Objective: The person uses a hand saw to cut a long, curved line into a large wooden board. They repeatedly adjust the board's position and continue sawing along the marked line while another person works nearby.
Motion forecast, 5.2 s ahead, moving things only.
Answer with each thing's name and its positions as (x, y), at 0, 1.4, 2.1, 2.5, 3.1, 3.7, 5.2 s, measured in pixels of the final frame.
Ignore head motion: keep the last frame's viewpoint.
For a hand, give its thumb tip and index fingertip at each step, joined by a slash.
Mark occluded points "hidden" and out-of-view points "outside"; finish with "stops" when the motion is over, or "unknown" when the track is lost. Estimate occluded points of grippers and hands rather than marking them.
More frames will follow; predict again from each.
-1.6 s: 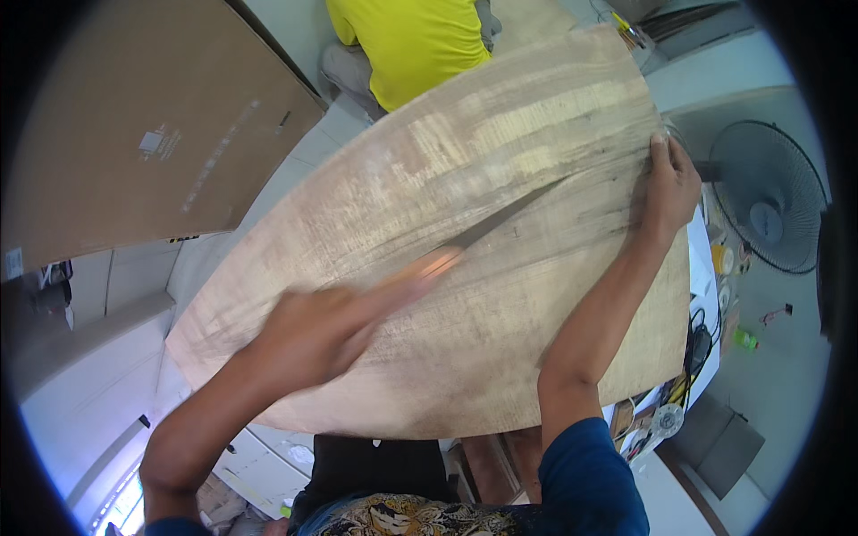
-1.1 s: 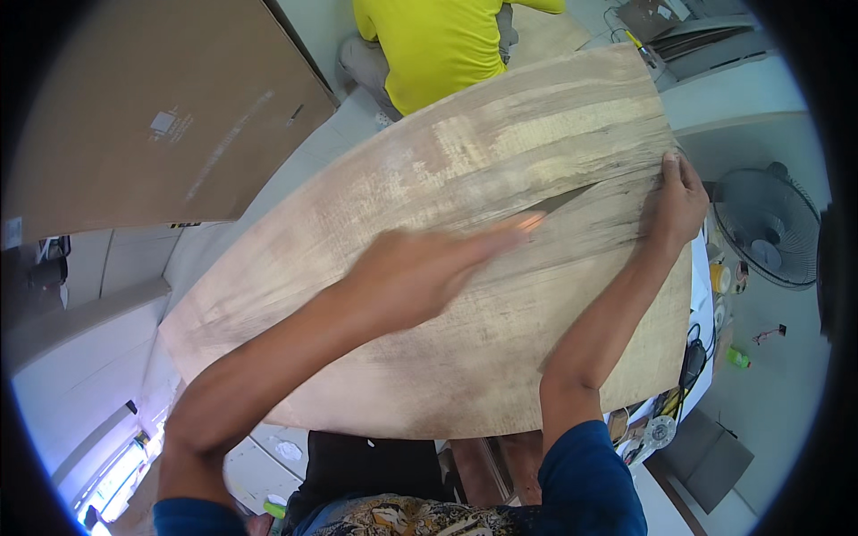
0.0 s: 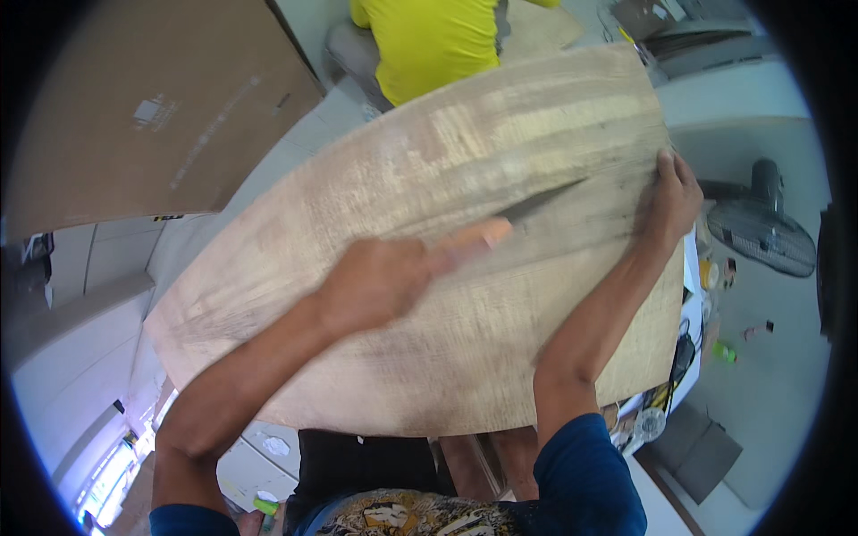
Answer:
hand saw with orange handle: (501, 224) (478, 243) (535, 226) (551, 228) (432, 285) (449, 287) (527, 224)
large plywood board: (453, 271) (451, 273) (502, 257) (493, 267) (497, 248) (484, 252) (487, 251)
left hand: (426, 272)/(480, 242) (392, 303)/(457, 266) (450, 298)/(503, 251) (474, 291)/(506, 241) (344, 377)/(415, 333) (336, 365)/(413, 329) (427, 292)/(495, 247)
right hand: (672, 152)/(679, 152) (676, 159)/(684, 162) (691, 148)/(695, 150) (681, 138)/(691, 151) (687, 137)/(688, 143) (696, 145)/(695, 150) (696, 146)/(695, 148)

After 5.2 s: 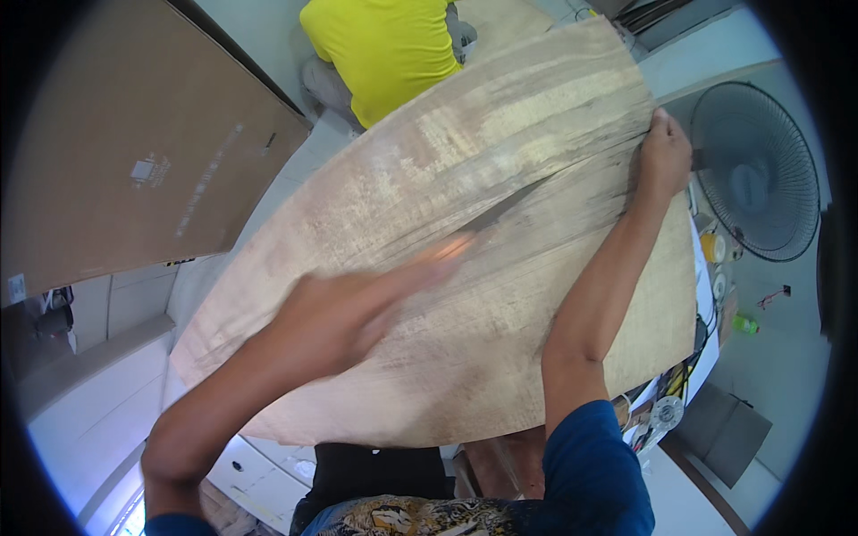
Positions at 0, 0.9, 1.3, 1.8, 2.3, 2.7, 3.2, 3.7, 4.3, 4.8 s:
hand saw with orange handle: (465, 236) (529, 184) (393, 308) (389, 307) (435, 262) (511, 196) (473, 217) (435, 250) (442, 243) (386, 292)
large plywood board: (463, 261) (445, 276) (461, 270) (460, 269) (458, 271) (454, 268) (448, 272) (459, 267) stops
left hand: (381, 314)/(433, 265) (439, 260)/(494, 219) (321, 383)/(365, 346) (325, 373)/(370, 333) (362, 336)/(412, 298) (442, 256)/(492, 215) (396, 284)/(450, 243) (364, 310)/(412, 277) (366, 305)/(411, 267) (334, 352)/(376, 316)
right hand: (660, 110)/(661, 113) (657, 109)/(658, 110) (673, 117)/(675, 119) (668, 114)/(671, 114) (665, 114)/(668, 117) (659, 108)/(665, 113) (662, 110)/(662, 111) (668, 111)/(669, 111) (666, 111)/(665, 111) (677, 116)/(677, 115)

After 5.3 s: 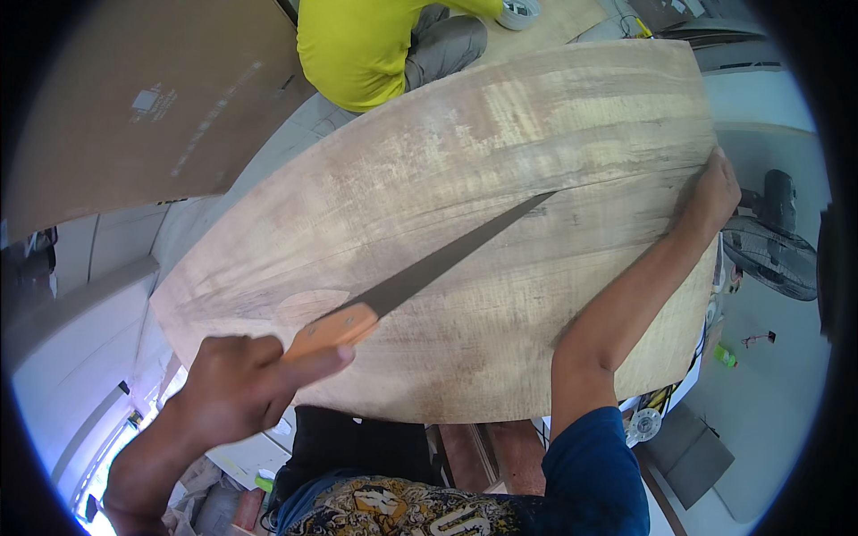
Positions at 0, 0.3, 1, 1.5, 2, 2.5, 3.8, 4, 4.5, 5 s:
hand saw with orange handle: (381, 299) (514, 210) (448, 237) (455, 236) (471, 214) (384, 278) (455, 220) (421, 252) (425, 252) (487, 207)
large plywood board: (463, 249) (454, 248) (441, 251) (441, 251) (444, 251) (453, 246) (438, 250) (446, 250) (437, 253) (440, 246)
left hand: (300, 364)/(353, 336) (436, 269)/(492, 236) (353, 310)/(412, 276) (371, 294)/(424, 265) (393, 272)/(444, 244) (312, 334)/(368, 308) (369, 285)/(419, 255) (329, 321)/(388, 285) (351, 301)/(402, 271) (389, 271)/(450, 237)

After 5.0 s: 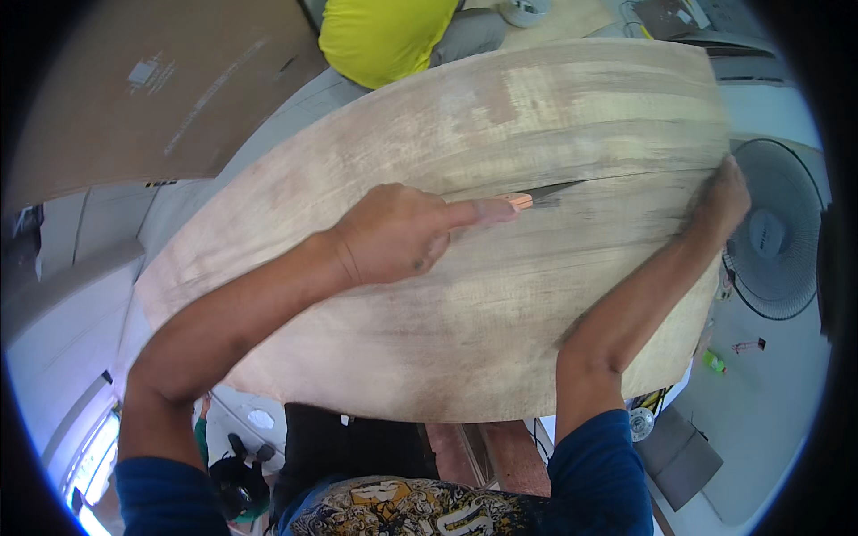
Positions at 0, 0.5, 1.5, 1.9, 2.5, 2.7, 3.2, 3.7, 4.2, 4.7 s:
hand saw with orange handle: (526, 198) (438, 239) (336, 283) (464, 253) (432, 258) (436, 263) (566, 309) (477, 271) (438, 320) (388, 310)
large plywood board: (456, 239) (461, 240) (458, 242) (477, 254) (483, 295) (462, 280) (469, 280) (446, 270) (362, 268) (336, 290)
left hand: (413, 255)/(486, 224) (340, 288)/(406, 266) (254, 343)/(313, 311) (351, 291)/(412, 262) (338, 263)/(365, 206) (353, 271)/(372, 216) (446, 291)/(479, 230) (409, 281)/(444, 216) (414, 288)/(394, 203) (260, 185)/(253, 171)
right hand: (731, 159)/(727, 156) (734, 163)/(730, 159) (732, 168)/(730, 166) (725, 166)/(726, 166) (521, 413)/(538, 411) (545, 408)/(541, 395) (591, 416)/(584, 391) (594, 393)/(584, 371) (618, 385)/(603, 369) (633, 393)/(621, 380)

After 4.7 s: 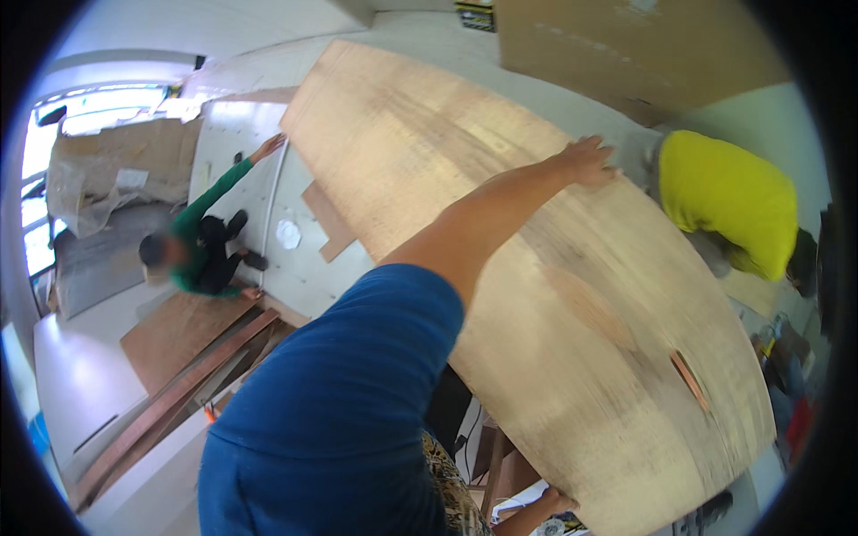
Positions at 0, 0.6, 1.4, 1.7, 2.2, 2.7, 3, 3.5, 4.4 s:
large plywood board: (543, 268) (522, 248) (505, 243) (504, 243) (496, 242) (559, 283) (579, 311) (600, 324) (602, 318)
left hand: (614, 173)/(605, 149) (590, 147)/(575, 145) (586, 145)/(572, 142) (573, 136)/(557, 136) (541, 129)/(528, 129) (521, 137)/(518, 136) (515, 128)/(501, 128) (524, 122)/(508, 124) (675, 262)/(669, 264)

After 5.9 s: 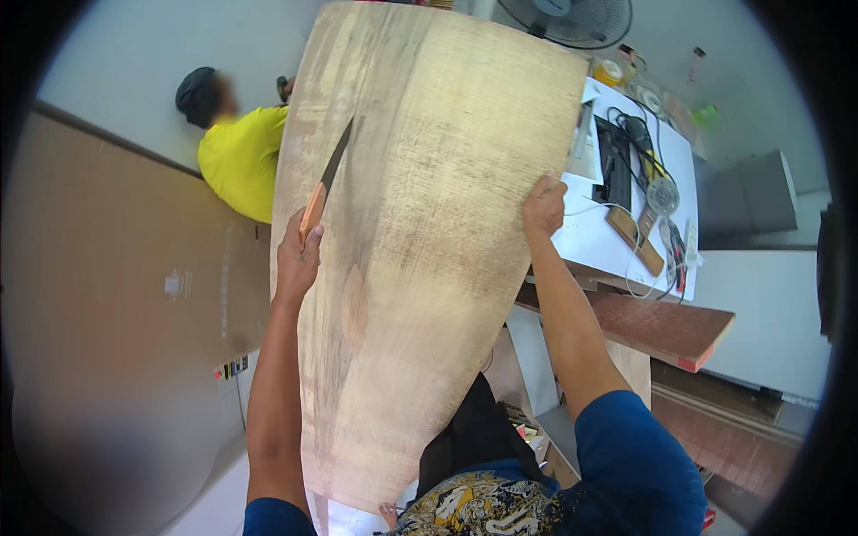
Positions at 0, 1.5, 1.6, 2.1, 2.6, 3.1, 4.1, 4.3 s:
hand saw with orange handle: (320, 192) (324, 203) (324, 203) (324, 203) (331, 197) (323, 166) (273, 223) (309, 198)
large plywood board: (409, 234) (395, 278) (397, 270) (399, 252) (401, 229) (388, 235) (390, 210) (392, 211)
left hand: (322, 229)/(311, 212) (518, 472)/(506, 472) (502, 473)/(493, 473) (436, 431)/(436, 431) (340, 248)/(313, 227) (326, 212)/(315, 179) (276, 276)/(276, 232) (307, 238)/(308, 202)
right hand: (547, 177)/(554, 190) (549, 174)/(558, 186) (552, 175)/(560, 186) (552, 178)/(558, 193) (559, 176)/(566, 183) (416, 47)/outside (385, 29)/outside (383, 24)/outside

